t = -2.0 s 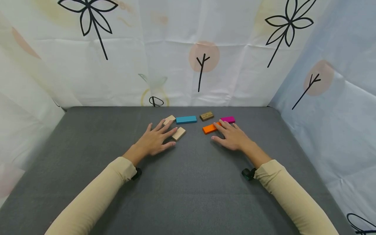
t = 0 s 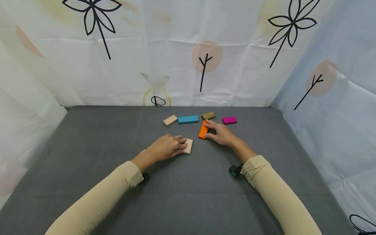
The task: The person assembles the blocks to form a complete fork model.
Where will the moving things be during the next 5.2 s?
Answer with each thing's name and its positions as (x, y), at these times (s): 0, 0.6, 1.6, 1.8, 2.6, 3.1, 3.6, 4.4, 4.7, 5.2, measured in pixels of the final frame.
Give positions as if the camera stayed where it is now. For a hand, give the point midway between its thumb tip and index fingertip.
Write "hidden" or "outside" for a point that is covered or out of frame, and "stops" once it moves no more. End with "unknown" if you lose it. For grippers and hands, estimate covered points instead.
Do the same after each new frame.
light wooden block: (188, 146) (195, 153) (199, 156) (200, 157) (199, 160) stops
orange block: (204, 130) (199, 133) (197, 138) (197, 139) (198, 142) stops
left hand: (185, 149) (193, 157) (196, 162) (196, 163) (197, 165) (197, 165) (196, 165) (195, 165) (190, 152) (179, 128)
right hand: (204, 130) (199, 132) (196, 140) (197, 141) (197, 144) (197, 150) stops

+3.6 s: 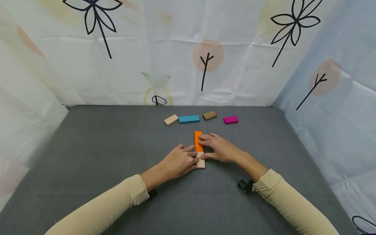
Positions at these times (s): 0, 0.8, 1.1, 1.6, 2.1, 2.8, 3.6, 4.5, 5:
blue block: (189, 119) (189, 119) (189, 119) (189, 119) (190, 119) (191, 120) (196, 127) hidden hidden
left hand: (197, 165) (196, 165) (191, 152) (180, 128) unknown

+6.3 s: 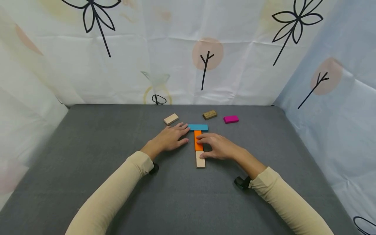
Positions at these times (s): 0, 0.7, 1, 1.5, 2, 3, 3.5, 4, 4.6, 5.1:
light wooden block: (171, 119) (171, 119) (171, 119) (172, 119) (173, 120) (177, 120) (178, 120) (180, 119) (185, 118) hidden
left hand: (189, 134) (188, 134) (188, 133) (170, 123) (170, 126) (173, 124) (174, 124) (177, 124) (183, 125) unknown

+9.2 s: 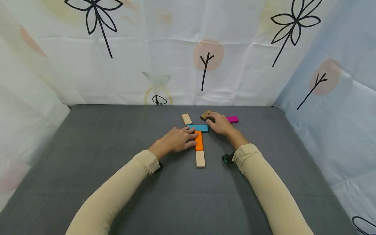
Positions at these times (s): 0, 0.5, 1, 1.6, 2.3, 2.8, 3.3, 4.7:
brown patterned block: (206, 116) (202, 116) (200, 118) stops
right hand: (206, 118) (204, 118) (200, 119) (199, 117) (198, 118) (198, 118) (197, 119) (229, 119)

